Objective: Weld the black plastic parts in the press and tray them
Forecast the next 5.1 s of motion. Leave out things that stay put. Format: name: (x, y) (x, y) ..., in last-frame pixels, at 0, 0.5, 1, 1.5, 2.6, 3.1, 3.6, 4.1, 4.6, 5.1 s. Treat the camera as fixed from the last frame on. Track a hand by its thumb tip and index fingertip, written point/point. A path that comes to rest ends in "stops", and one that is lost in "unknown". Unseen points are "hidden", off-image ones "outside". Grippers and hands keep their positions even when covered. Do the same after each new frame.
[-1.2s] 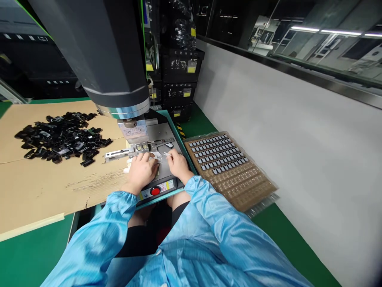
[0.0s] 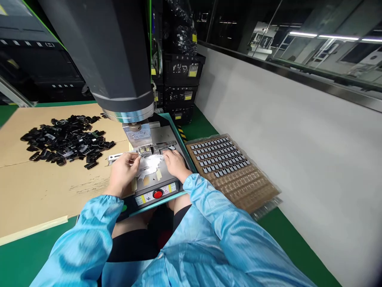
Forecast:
black plastic part: hidden hidden hidden hidden (87, 186) (91, 185) (106, 170) (141, 150) stops
black plastic part: hidden hidden hidden hidden (95, 175) (99, 174) (140, 155) (146, 148) stops
small white insert: (140, 156) (142, 150) (143, 149) hidden hidden hidden hidden hidden hidden hidden
small white insert: (162, 154) (158, 151) (147, 148) hidden hidden hidden hidden hidden hidden hidden
left hand: (141, 158)/(139, 159) (142, 151)/(144, 152) (146, 155)/(146, 150) (101, 156)/(94, 153) (80, 188)/(89, 186) (98, 185)/(98, 180) (109, 176)/(111, 171) (145, 153)/(144, 148) (129, 175)/(125, 161) (120, 202)/(120, 182)
right hand: (165, 157)/(163, 157) (161, 153)/(158, 153) (149, 155)/(146, 147) (151, 156)/(145, 146) (100, 173)/(102, 172) (105, 175)/(106, 172) (143, 158)/(141, 154) (148, 152)/(148, 148) (171, 163)/(167, 154) (186, 179)/(181, 167)

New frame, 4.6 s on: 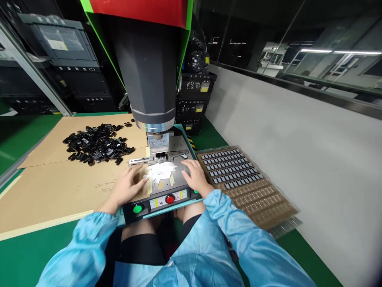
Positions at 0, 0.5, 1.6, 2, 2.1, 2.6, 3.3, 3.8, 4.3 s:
black plastic part: (158, 155) (158, 155) (158, 155) (158, 155) (158, 155) (156, 154) (160, 187) (157, 191) (158, 192)
black plastic part: (163, 155) (163, 155) (163, 155) (163, 155) (163, 155) (162, 154) (165, 186) (169, 187) (169, 189)
left hand: (145, 178)/(142, 165) (135, 204)/(136, 185) (166, 178)/(153, 166) (160, 173)/(151, 162) (157, 167)/(151, 157) (161, 154)/(159, 154) (164, 194)/(159, 185) (156, 190)/(157, 185) (156, 192)/(159, 185)
right hand: (184, 171)/(180, 162) (196, 187)/(192, 175) (168, 177)/(169, 165) (171, 170)/(171, 159) (170, 164)/(170, 155) (162, 153)/(163, 154) (166, 191)/(165, 182) (169, 186)/(168, 179) (169, 188)/(167, 181)

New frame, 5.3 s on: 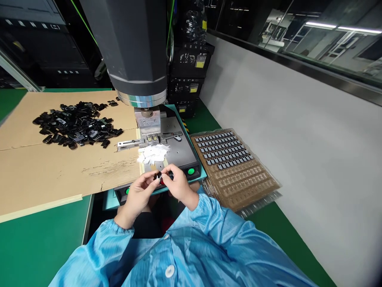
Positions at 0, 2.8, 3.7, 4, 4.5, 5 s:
small white insert: hidden hidden (151, 156) (141, 146) (152, 137) hidden
small white insert: hidden hidden (158, 156) (158, 155) (160, 136) hidden
left hand: (159, 180)/(157, 172) (121, 173)/(120, 171) (151, 159)/(151, 158) (141, 149)/(139, 150) (154, 143)/(154, 139) (156, 142)/(154, 137)
right hand: (163, 175)/(162, 173) (203, 158)/(203, 155) (160, 159)/(160, 158) (159, 158)/(160, 159) (163, 139)/(159, 138) (158, 143)/(152, 137)

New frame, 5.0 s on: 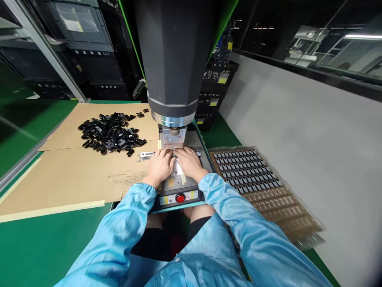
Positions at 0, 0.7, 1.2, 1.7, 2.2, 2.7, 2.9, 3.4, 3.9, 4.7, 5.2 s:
black plastic part: hidden hidden hidden (87, 183) (89, 184) (101, 187) (108, 191) (117, 189) (161, 156) (172, 154) (171, 152)
black plastic part: hidden hidden hidden (124, 179) (130, 182) (121, 175) (121, 177) (134, 180) (179, 152) (176, 153) (175, 152)
handful of black plastic parts: hidden (123, 144) (118, 166) stops
left hand: (175, 158)/(173, 152) (139, 144)/(135, 139) (132, 174)/(128, 161) (102, 184)/(96, 171) (94, 185)/(92, 179) (108, 189)/(107, 180) (117, 193)/(115, 181) (125, 192)/(125, 181) (162, 157)/(163, 154) (171, 154)/(172, 151) (168, 158)/(171, 151)
right hand: (177, 159)/(172, 152) (182, 163)/(178, 154) (182, 164)/(179, 156) (132, 180)/(125, 174) (134, 183)/(131, 180) (122, 181)/(122, 172) (119, 180)/(123, 183) (137, 179)/(138, 178) (183, 154)/(179, 150) (179, 157)/(175, 152) (179, 158)/(175, 152)

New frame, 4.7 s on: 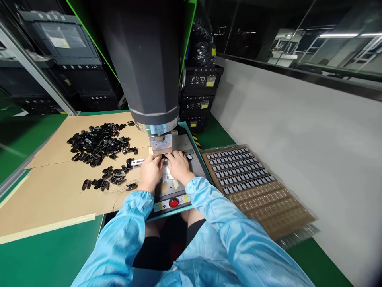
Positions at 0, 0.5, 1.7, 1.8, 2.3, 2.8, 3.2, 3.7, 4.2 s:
handful of black plastic parts: (108, 177) (108, 177) (108, 177) (108, 177) (108, 177) (108, 175) (105, 181) (110, 184) (102, 183)
left hand: (162, 159)/(163, 156) (158, 163)/(161, 156) (139, 211)/(142, 200) (139, 210)/(142, 199) (135, 189)/(137, 181) (130, 169)/(126, 157) (121, 174)/(118, 163) (121, 169)/(119, 166) (120, 160)/(117, 160)
right hand: (169, 161)/(166, 156) (170, 162)/(166, 156) (203, 195)/(195, 179) (203, 193)/(195, 179) (184, 182)/(182, 170) (177, 177)/(176, 167) stops

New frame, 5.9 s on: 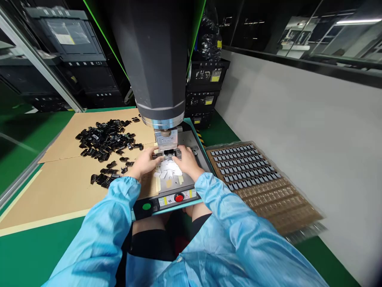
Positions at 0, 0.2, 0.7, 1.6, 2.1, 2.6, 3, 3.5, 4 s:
black plastic part: (167, 152) (167, 153) (164, 166) (168, 192) (166, 193) (164, 196) (165, 196) (169, 201) (160, 198)
black plastic part: (171, 151) (173, 152) (174, 164) (174, 189) (174, 189) (176, 191) (175, 193) (175, 195) (178, 195)
left hand: (162, 156)/(158, 149) (170, 156)/(168, 152) (168, 170)/(164, 164) (172, 198)/(167, 188) (170, 197)/(165, 190) (162, 194)/(165, 185) (162, 194)/(166, 185) (168, 196)/(170, 191) (160, 190)/(165, 188)
right hand: (174, 157)/(176, 149) (170, 154)/(172, 149) (174, 168)/(174, 162) (174, 195)/(174, 184) (172, 195)/(174, 186) (176, 190)/(175, 181) (176, 192)/(175, 182) (174, 197)/(170, 191) (180, 198)/(175, 187)

